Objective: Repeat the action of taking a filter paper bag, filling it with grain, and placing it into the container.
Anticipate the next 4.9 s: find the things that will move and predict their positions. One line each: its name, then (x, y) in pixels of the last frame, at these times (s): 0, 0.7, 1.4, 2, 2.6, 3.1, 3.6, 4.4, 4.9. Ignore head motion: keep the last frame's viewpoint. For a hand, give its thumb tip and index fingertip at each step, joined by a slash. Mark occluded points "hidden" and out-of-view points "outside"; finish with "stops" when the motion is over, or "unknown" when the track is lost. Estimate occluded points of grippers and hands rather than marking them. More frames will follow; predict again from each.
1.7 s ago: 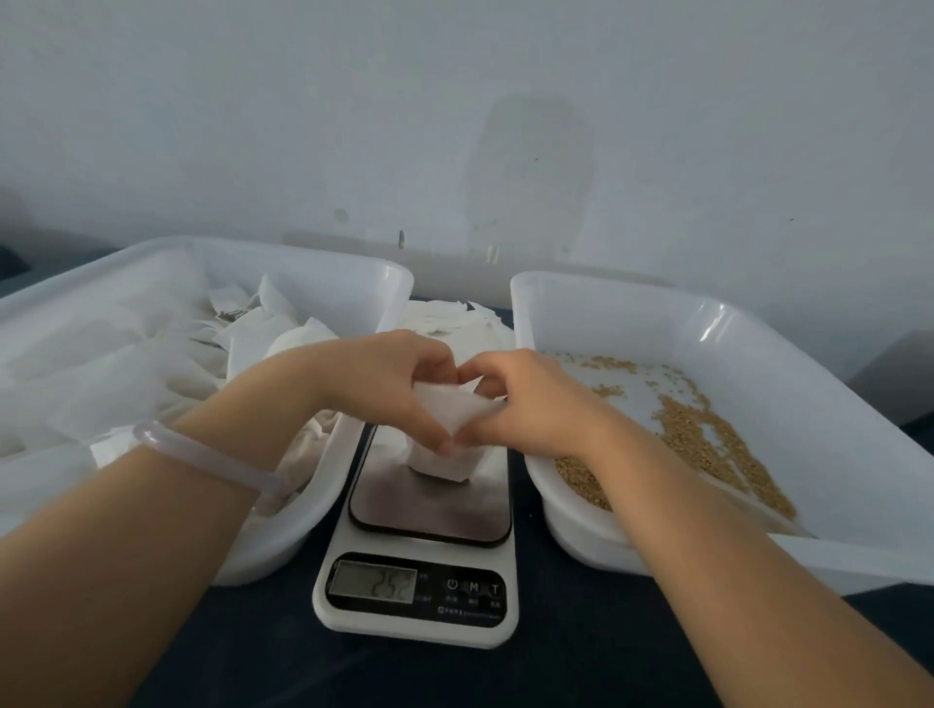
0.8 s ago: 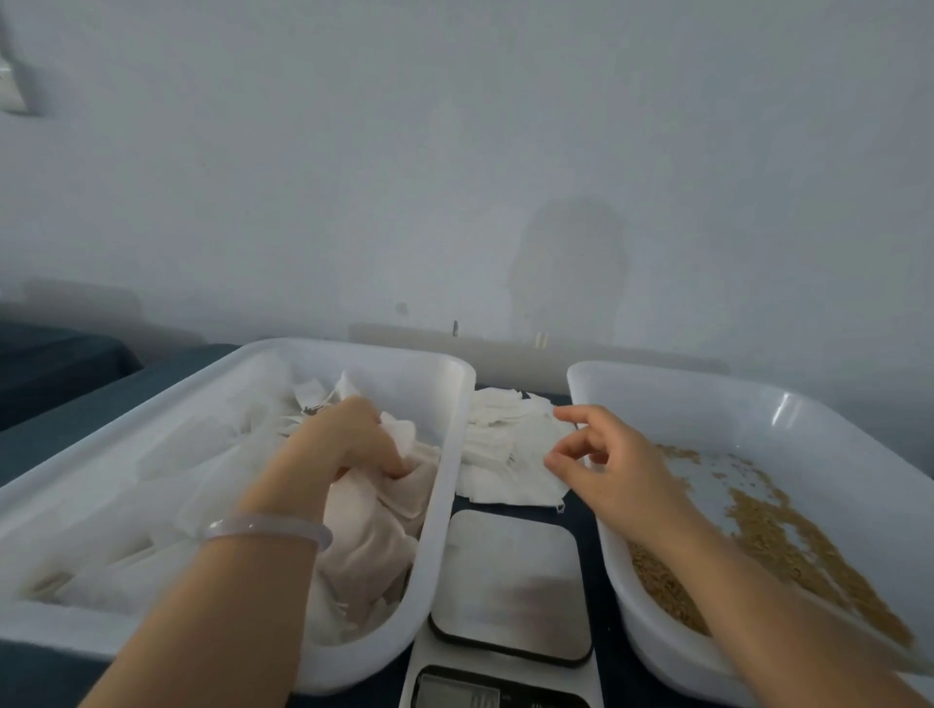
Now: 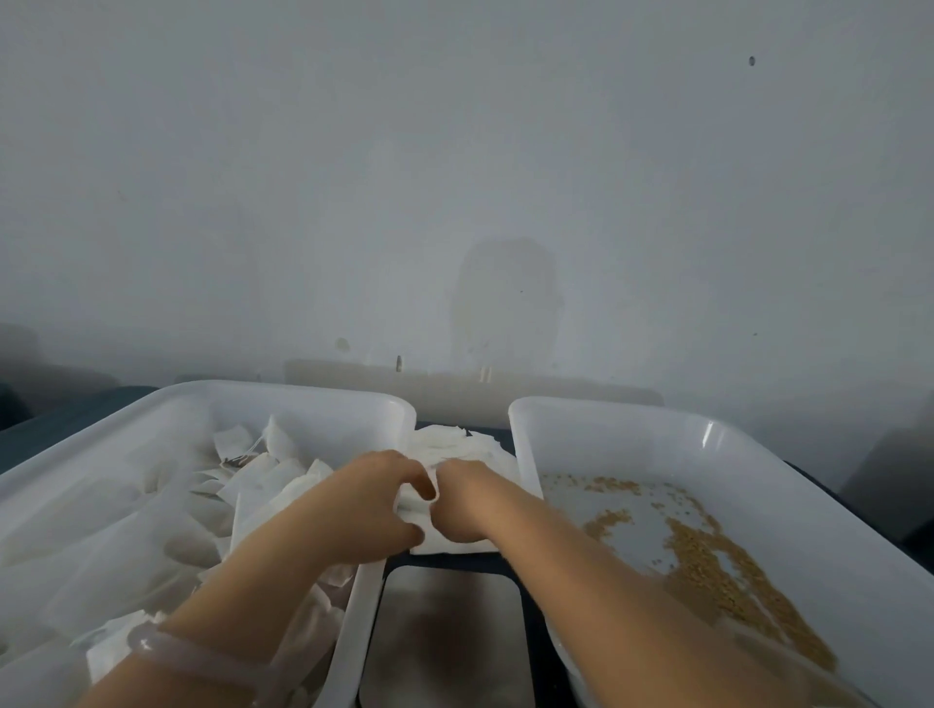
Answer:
white filter paper bag: hidden hidden hidden (516, 481) (493, 476) (479, 520) (495, 479) (511, 479) (506, 485)
left hand: (423, 508)/(444, 472) (408, 502)/(440, 478) (404, 508)/(433, 488) (488, 466)/(473, 386) (478, 475)/(440, 496) (506, 505)/(476, 507) (451, 481)/(451, 517) (467, 477)/(482, 457) (478, 490)/(481, 470)
right hand: (439, 501)/(437, 488) (452, 539)/(457, 508) (465, 497)/(459, 477) (529, 462)/(519, 469) (529, 461)/(521, 461) (484, 524)/(490, 503) (517, 475)/(512, 482) (549, 447)/(527, 486) (517, 488)/(508, 487)

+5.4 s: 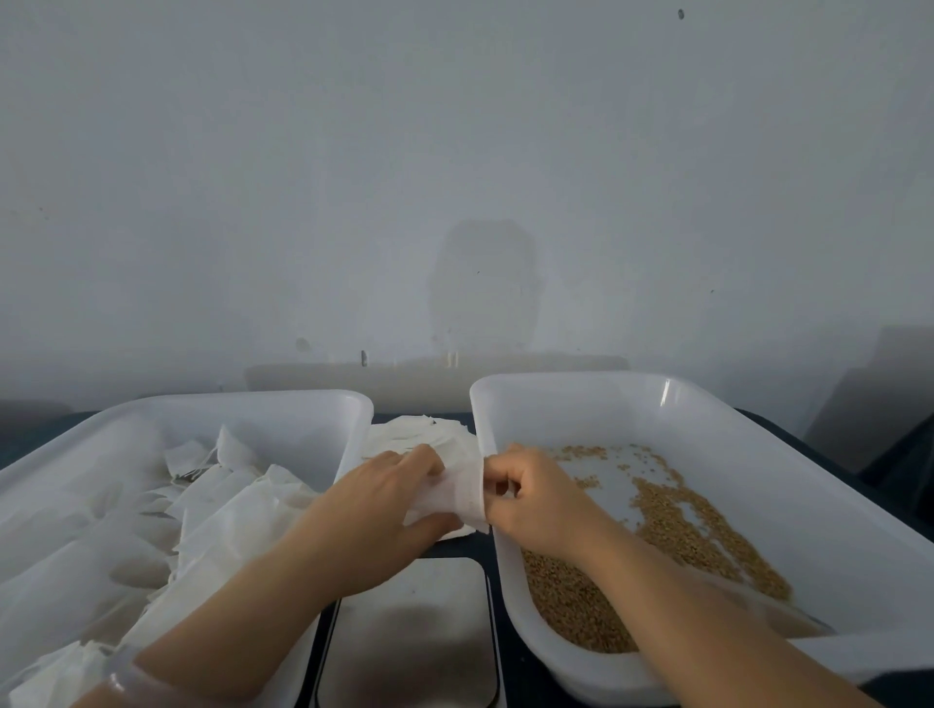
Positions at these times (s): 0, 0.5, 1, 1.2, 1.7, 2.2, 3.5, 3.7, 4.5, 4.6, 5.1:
white filter paper bag: (455, 488) (447, 504) (459, 508) (453, 507) (452, 498) (447, 493) (470, 536) (485, 563) (480, 551) stops
clear plastic scoop: (737, 599) (737, 599) (737, 599) (737, 599) (737, 599) (737, 599) (703, 431) (697, 447) (779, 506) (858, 573) (692, 632)
left hand: (465, 512)/(441, 481) (466, 565)/(458, 424) (484, 531)/(452, 500) (483, 529)/(445, 498) (473, 522)/(439, 498) (468, 516)/(430, 495) (505, 576)/(530, 499) (507, 594)/(534, 524) (509, 590)/(528, 544) (511, 592)/(525, 556) (507, 599)/(518, 564)
right hand: (459, 494)/(442, 501) (458, 507)/(433, 500) (448, 518)/(441, 525) (456, 511)/(435, 515) (489, 503)/(490, 506) (598, 680)/(574, 652) (752, 427)/(721, 424) (753, 422)/(711, 421) (842, 435)/(831, 464) (886, 462)/(877, 503) (756, 642)/(718, 606)

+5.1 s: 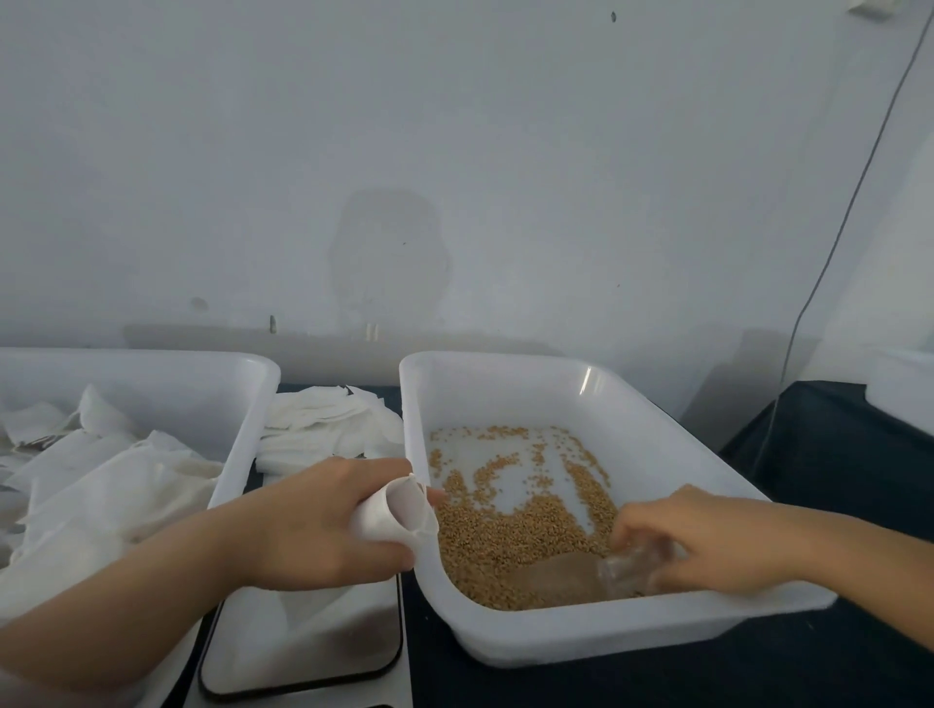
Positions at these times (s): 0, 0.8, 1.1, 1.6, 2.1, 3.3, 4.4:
white filter paper bag: (391, 515) (466, 409) (482, 416) (501, 458) (503, 499) (516, 490) (485, 452)
clear plastic scoop: (581, 578) (578, 516) (610, 507) (639, 405) (620, 436) (577, 419) (588, 519)
left hand: (415, 556)/(428, 524) (519, 447)/(490, 391) (512, 440)/(505, 401) (544, 481)/(539, 446) (564, 499)/(536, 470) (567, 489)/(507, 453) (528, 451)/(487, 423)
right hand: (630, 584)/(602, 557) (647, 505)/(629, 479) (675, 502)/(656, 476) (716, 408)/(690, 379) (689, 417)/(664, 393) (626, 366)/(588, 342) (646, 512)/(626, 483)

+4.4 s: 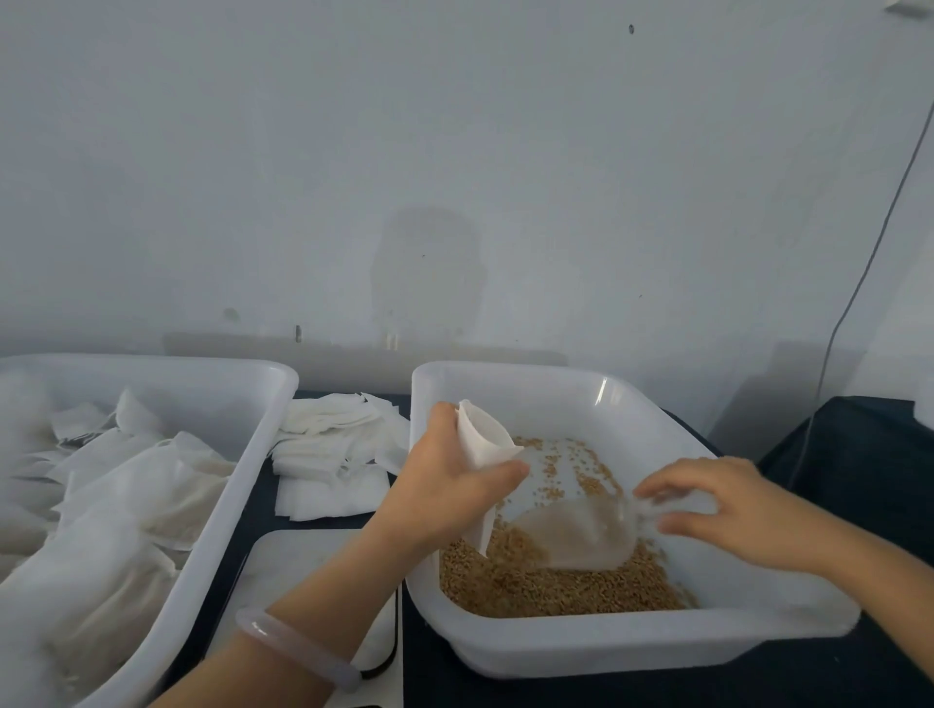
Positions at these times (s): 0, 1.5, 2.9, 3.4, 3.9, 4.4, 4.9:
white filter paper bag: (483, 460) (497, 492) (347, 484) (351, 443) (325, 545) (330, 555) (330, 563)
clear plastic scoop: (587, 531) (584, 427) hidden hidden hidden hidden hidden
left hand: (525, 460)/(485, 431) (539, 481)/(506, 461) (396, 414)/(424, 423) (343, 481)/(334, 476) (309, 553)/(272, 533) (320, 545)/(282, 539) (324, 571)/(292, 550)
right hand: (649, 527)/(630, 496) (656, 420)/(637, 396) (360, 485)/(357, 469) (357, 462)/(367, 444) (338, 549)/(369, 531) (328, 556)/(374, 541) (318, 567)/(362, 556)

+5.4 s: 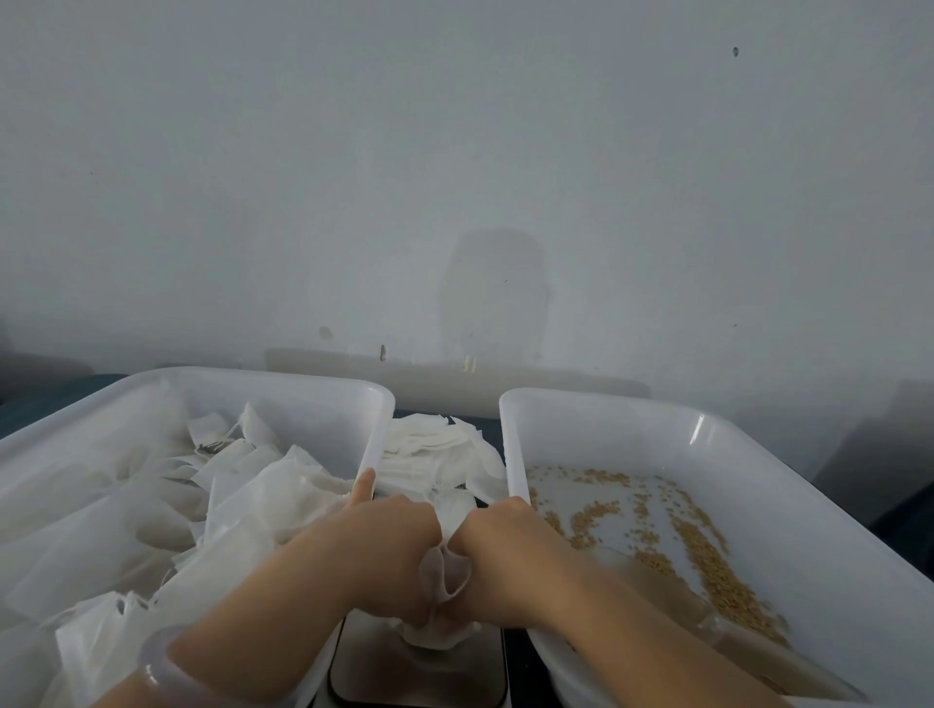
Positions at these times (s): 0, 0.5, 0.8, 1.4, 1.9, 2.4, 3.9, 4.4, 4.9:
white filter paper bag: (444, 590) (443, 589) (443, 581) (442, 591) (440, 590) (450, 551) (464, 489) (501, 464) (603, 480)
clear plastic scoop: hidden hidden hidden hidden hidden hidden (637, 584) (663, 592) (774, 469)
left hand: (432, 582)/(407, 569) (430, 584)/(406, 571) (443, 590)/(418, 564) (443, 563)/(449, 550) (435, 566)/(437, 558) (479, 601)/(479, 499) (504, 568)/(508, 496) (547, 543)/(551, 491) (608, 528)/(600, 492)
right hand: (436, 581)/(479, 581) (434, 583)/(476, 581) (422, 611)/(441, 545) (414, 611)/(433, 473) (417, 615)/(429, 483) (446, 549)/(436, 462) (719, 602)/(697, 572) (756, 609)/(723, 562) (894, 494)/(851, 445)

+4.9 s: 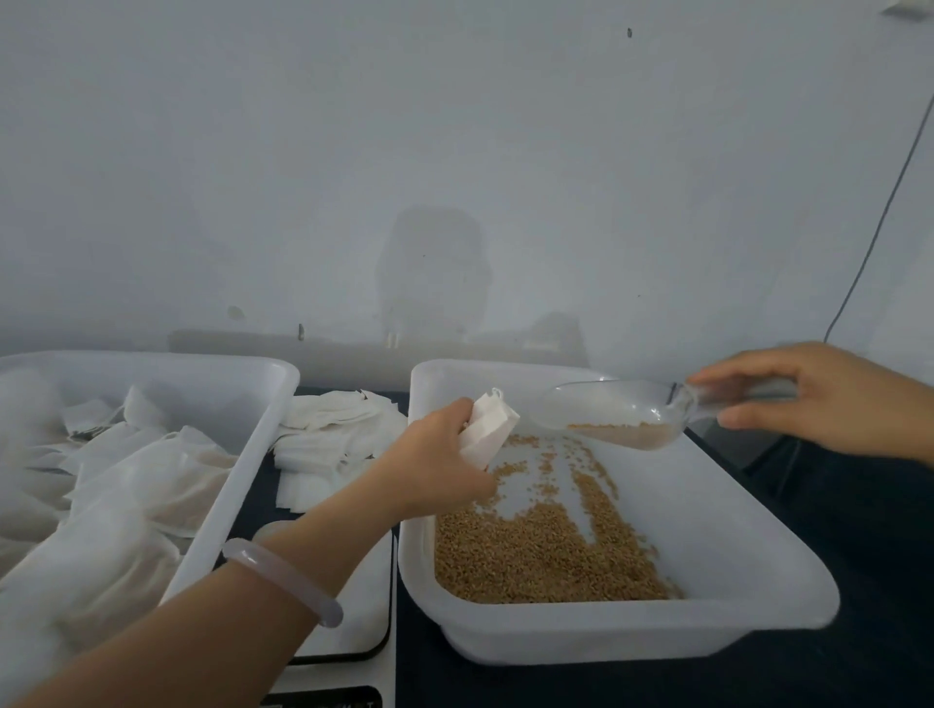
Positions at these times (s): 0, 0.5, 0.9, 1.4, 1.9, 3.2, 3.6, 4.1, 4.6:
white filter paper bag: (485, 435) (496, 446) (512, 522) (508, 555) (520, 569) (521, 565) (495, 532) (410, 414) (316, 497)
clear plastic scoop: (625, 413) (617, 419) (633, 454) (638, 514) (646, 514) (608, 499) (655, 490) (533, 538) hidden
left hand: (489, 478)/(481, 446) (535, 456)/(507, 402) (545, 483)/(494, 503) (510, 532)/(519, 505) (519, 529)/(527, 532) (539, 577)/(524, 545) (490, 486)/(488, 503) (385, 392)/(392, 397) (312, 518)/(292, 502)
right hand: (712, 426)/(681, 387) (705, 421)/(672, 386) (721, 467)/(691, 433) (719, 520)/(691, 484) (737, 531)/(708, 492) (660, 442)/(622, 412) (731, 488)/(713, 467) (524, 530)/(528, 489) (318, 490)/(364, 498)

